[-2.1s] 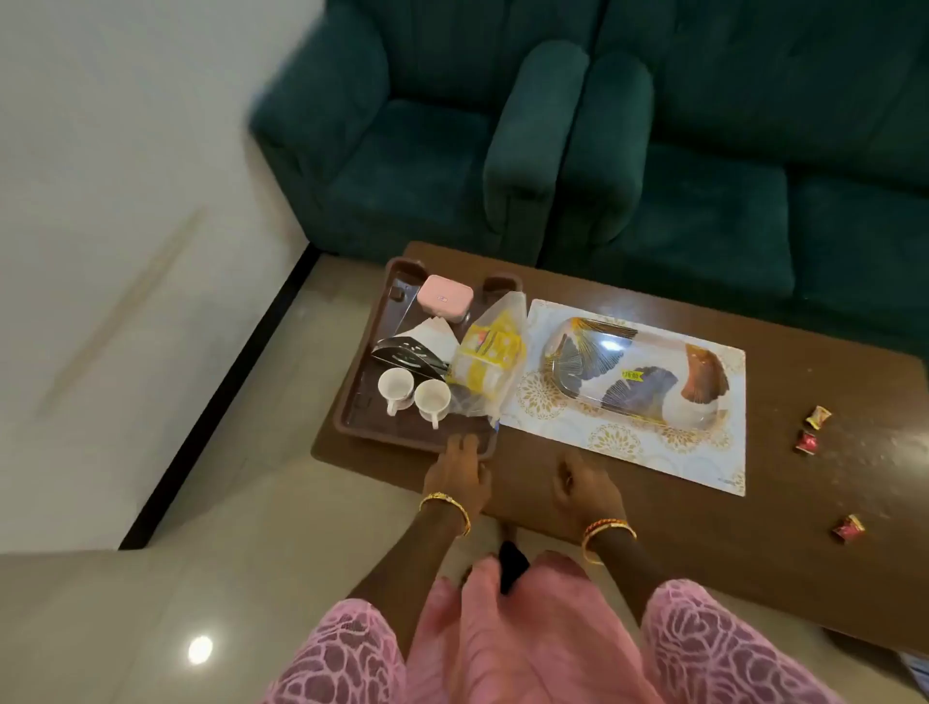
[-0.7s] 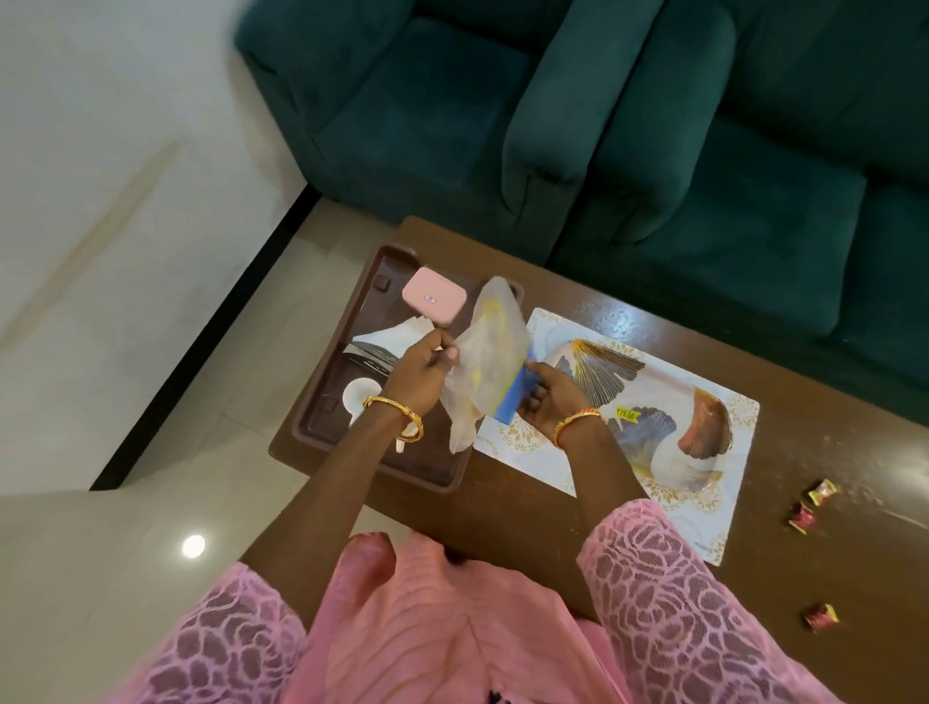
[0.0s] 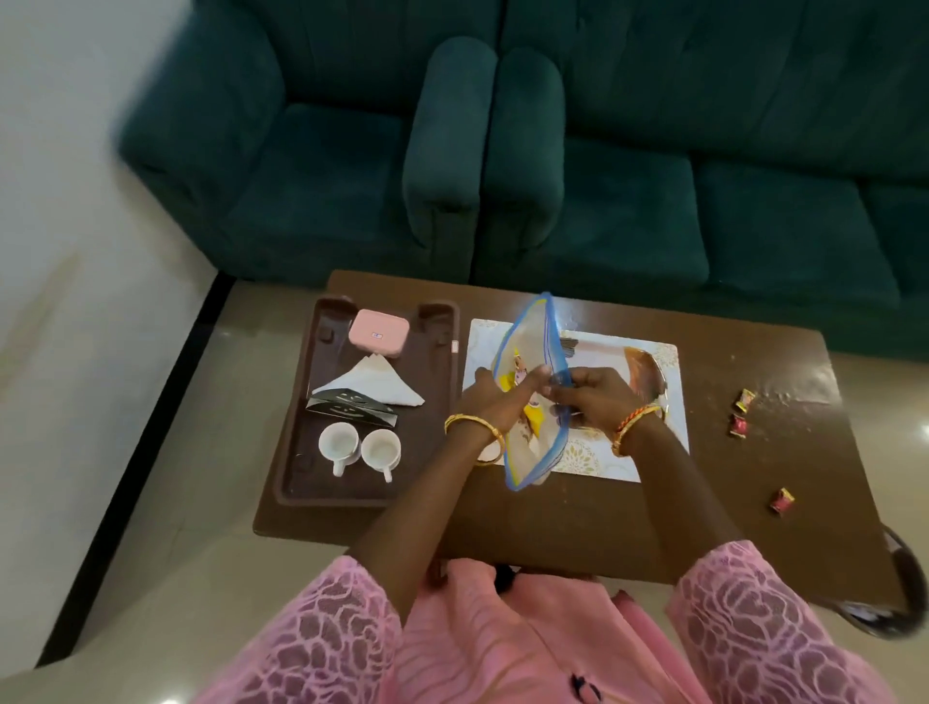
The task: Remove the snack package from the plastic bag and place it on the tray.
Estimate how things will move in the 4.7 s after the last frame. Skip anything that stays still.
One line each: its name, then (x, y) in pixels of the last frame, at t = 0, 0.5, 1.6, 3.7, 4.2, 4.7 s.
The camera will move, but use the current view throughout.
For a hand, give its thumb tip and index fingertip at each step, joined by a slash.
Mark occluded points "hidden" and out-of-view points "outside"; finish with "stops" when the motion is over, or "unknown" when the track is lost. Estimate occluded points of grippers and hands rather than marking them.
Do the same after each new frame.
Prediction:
clear zip bag with blue seal: (531, 392) (585, 456) (581, 459) (555, 432) (552, 432) (548, 445)
yellow Zoff snack packet: hidden (566, 463) (574, 446) (647, 382) (653, 376) (662, 367)
yellow Zoff snack packet: hidden (541, 459) hidden (559, 415) (561, 423) (561, 441)
left hand: (533, 374)/(506, 389) (523, 438)/(513, 459) (524, 433)/(520, 450) (606, 348)/(571, 373) (568, 378)/(574, 381) (573, 388)/(575, 383)
right hand: (547, 390)/(545, 388) (650, 419)/(654, 409) (619, 413)/(611, 404) (667, 380)/(676, 378) unknown

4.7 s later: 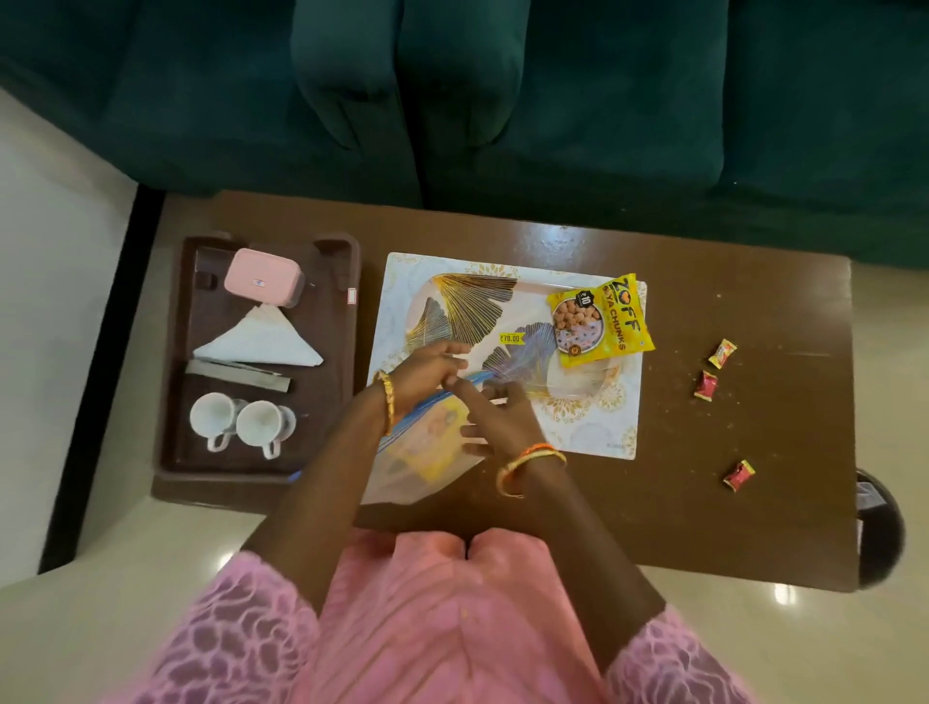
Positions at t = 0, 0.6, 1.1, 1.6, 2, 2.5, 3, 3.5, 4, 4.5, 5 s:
clear zip bag with blue seal: (414, 447) (437, 451) (488, 471) (453, 488) (423, 487) (417, 479) (426, 467) (451, 489) (451, 489) (436, 484) (470, 460)
yellow Zoff snack packet: (433, 440) (427, 455) (446, 468) (427, 456) (409, 482) (390, 471) (506, 381) (528, 417) (481, 399) (610, 354) (592, 382)
left hand: (461, 368)/(472, 357) (450, 454)/(444, 404) (423, 429)/(416, 443) (411, 451)/(400, 473) (373, 447)/(380, 469) (367, 424)/(362, 420) (379, 423)/(402, 417) (426, 384)/(450, 404) (454, 385)/(462, 385) (469, 481)/(477, 419) (476, 402)/(484, 410)
right hand: (461, 377)/(483, 393) (483, 404)/(488, 411) (575, 422)/(587, 398) (428, 461)/(447, 393) (419, 451)/(415, 433) (417, 450)/(415, 445) (535, 366)/(544, 347) (515, 372)/(537, 334) (541, 366)/(567, 370) (611, 372)/(627, 357) (597, 386)/(614, 376)

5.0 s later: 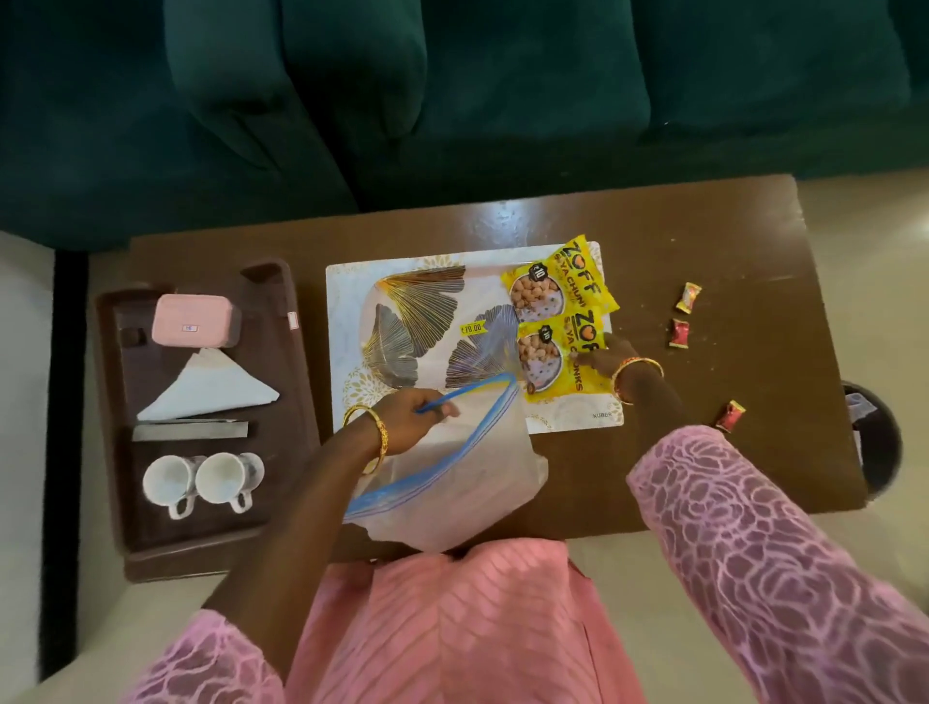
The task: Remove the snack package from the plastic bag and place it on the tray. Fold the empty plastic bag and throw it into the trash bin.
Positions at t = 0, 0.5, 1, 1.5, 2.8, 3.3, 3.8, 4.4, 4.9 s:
clear zip bag with blue seal: (450, 467) (459, 462) (466, 454) (519, 408) (488, 564) (471, 589) (505, 519) (532, 553) (676, 570)
yellow Zoff snack packet: (563, 356) (551, 330) stops
left hand: (443, 405)/(454, 410) (453, 389)/(459, 399) (466, 396)/(473, 406) (369, 363)/(406, 372) (409, 518)/(403, 516) (492, 562)/(487, 514) (462, 505)/(461, 482) (517, 576)/(493, 468) (707, 553)/(695, 539)
right hand: (569, 359)/(584, 344) (561, 330)/(586, 327) (535, 464)/(515, 396) (590, 388)/(586, 396) (566, 535)/(608, 514) (539, 524)/(593, 438) (542, 522)/(571, 486) (543, 610)/(576, 495) (704, 600)/(728, 537)

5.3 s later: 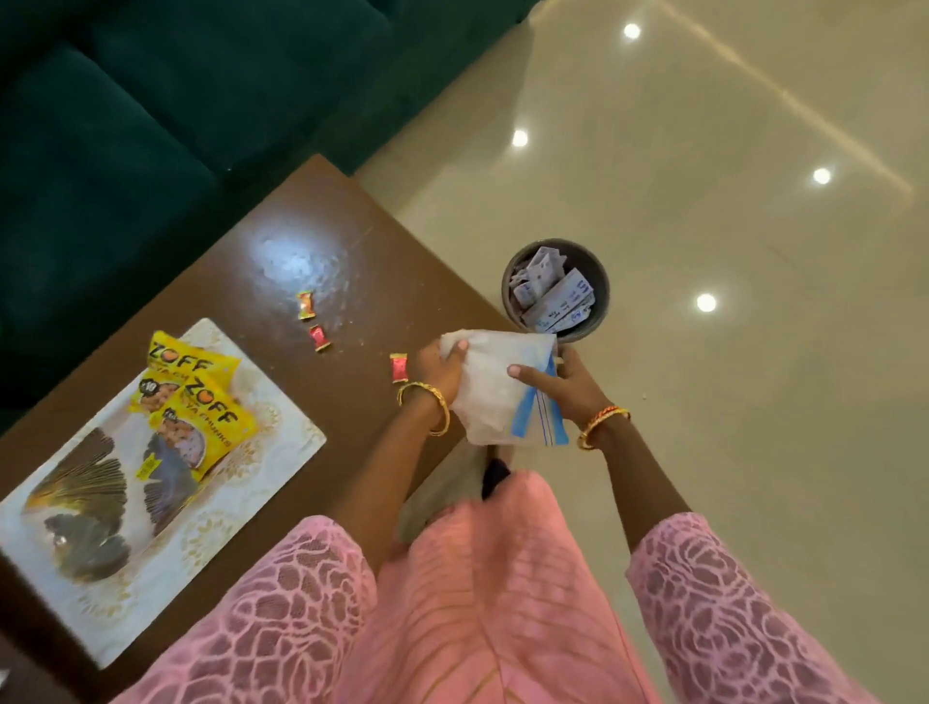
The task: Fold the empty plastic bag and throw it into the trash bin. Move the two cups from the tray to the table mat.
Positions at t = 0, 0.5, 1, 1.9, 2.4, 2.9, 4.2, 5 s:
clear zip bag with blue seal: (504, 386) (575, 298) (551, 308) (552, 306) (552, 306) (552, 306) hidden hidden
left hand: (469, 338)/(467, 345) (559, 280)/(531, 274) (541, 296)/(526, 301) (539, 297)/(537, 299) (463, 361)/(447, 325) (300, 572)/(259, 561) outside outside
right hand: (511, 370)/(525, 346) (588, 304)/(606, 311) (566, 298)/(582, 301) (577, 288)/(577, 294) (497, 339)/(507, 314) (357, 533)/(345, 492) outside outside/(23, 691)

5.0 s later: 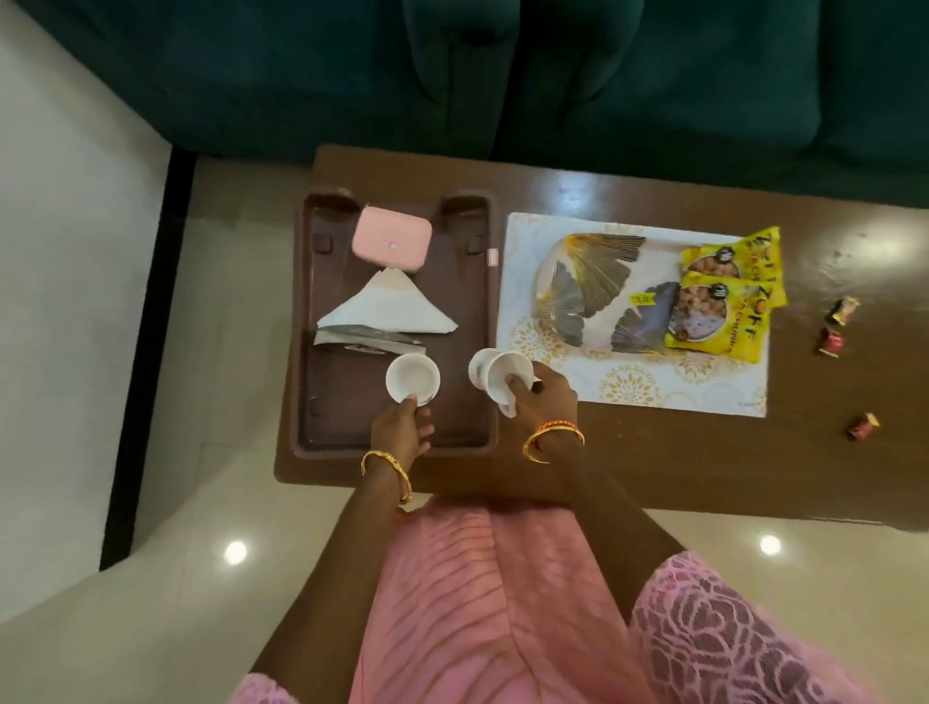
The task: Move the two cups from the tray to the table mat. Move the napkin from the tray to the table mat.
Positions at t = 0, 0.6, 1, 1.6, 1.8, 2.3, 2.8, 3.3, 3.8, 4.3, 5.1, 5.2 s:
small white cup: (412, 379) (652, 291) (674, 270) (702, 260) (696, 260) (683, 268) stops
small white cup: (504, 376) (670, 314) (668, 319) (664, 317) (665, 317) (666, 311) (677, 309) stops
left hand: (417, 394)/(431, 403) (613, 311)/(627, 330) (636, 276)/(619, 278) (679, 256)/(677, 240) (675, 253)/(675, 240) (667, 259)/(668, 243) (673, 289)/(670, 248) (623, 356)/(610, 347) (413, 399)/(416, 399) (346, 342)/(350, 355) (346, 335)/(365, 354) (340, 337)/(352, 352)
right hand: (520, 375)/(525, 371) (680, 320)/(679, 321) (682, 322)/(678, 321) (681, 320)/(674, 314) (682, 317)/(676, 314) (680, 311)/(681, 312) (720, 304)/(716, 311) (697, 313)/(688, 334) (495, 356)/(500, 362) (413, 315)/(426, 311) (380, 315)/(395, 291) (382, 303)/(398, 278)

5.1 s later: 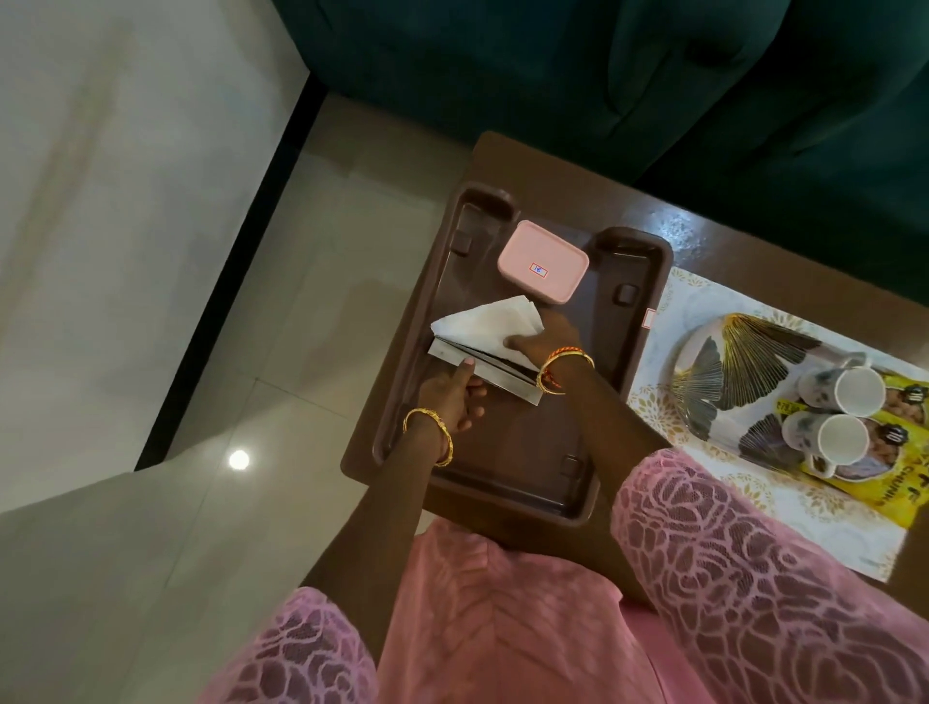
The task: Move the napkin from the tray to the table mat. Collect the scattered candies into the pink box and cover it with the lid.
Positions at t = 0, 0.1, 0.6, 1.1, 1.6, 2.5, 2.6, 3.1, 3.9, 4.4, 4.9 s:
white folded paper napkins: (491, 327) (501, 321) (485, 366) (492, 365) (493, 365) (771, 350) (783, 347) (795, 342) (777, 349) stops
metal napkin holder: (485, 370) (486, 370) (476, 370) (486, 371) (491, 373) (763, 360) (774, 360) (785, 355) (771, 361) stops
left hand: (469, 357)/(482, 384) (462, 359)/(468, 376) (443, 386)/(427, 331) (448, 387)/(454, 320) (471, 370)/(474, 343) (747, 350)/(761, 325) (756, 349)/(769, 324) (773, 347)/(783, 322) (738, 364)/(738, 339) (747, 375)/(747, 339) (591, 358)/(578, 359)
right hand: (505, 341)/(524, 316) (516, 334)/(537, 307) (514, 400)/(514, 376) (516, 382)/(511, 372) (518, 388)/(521, 361) (801, 379)/(809, 342) (806, 375)/(812, 338) (826, 364)/(828, 337) (826, 369)/(821, 340) (843, 398)/(844, 382) (675, 351)/(671, 359)

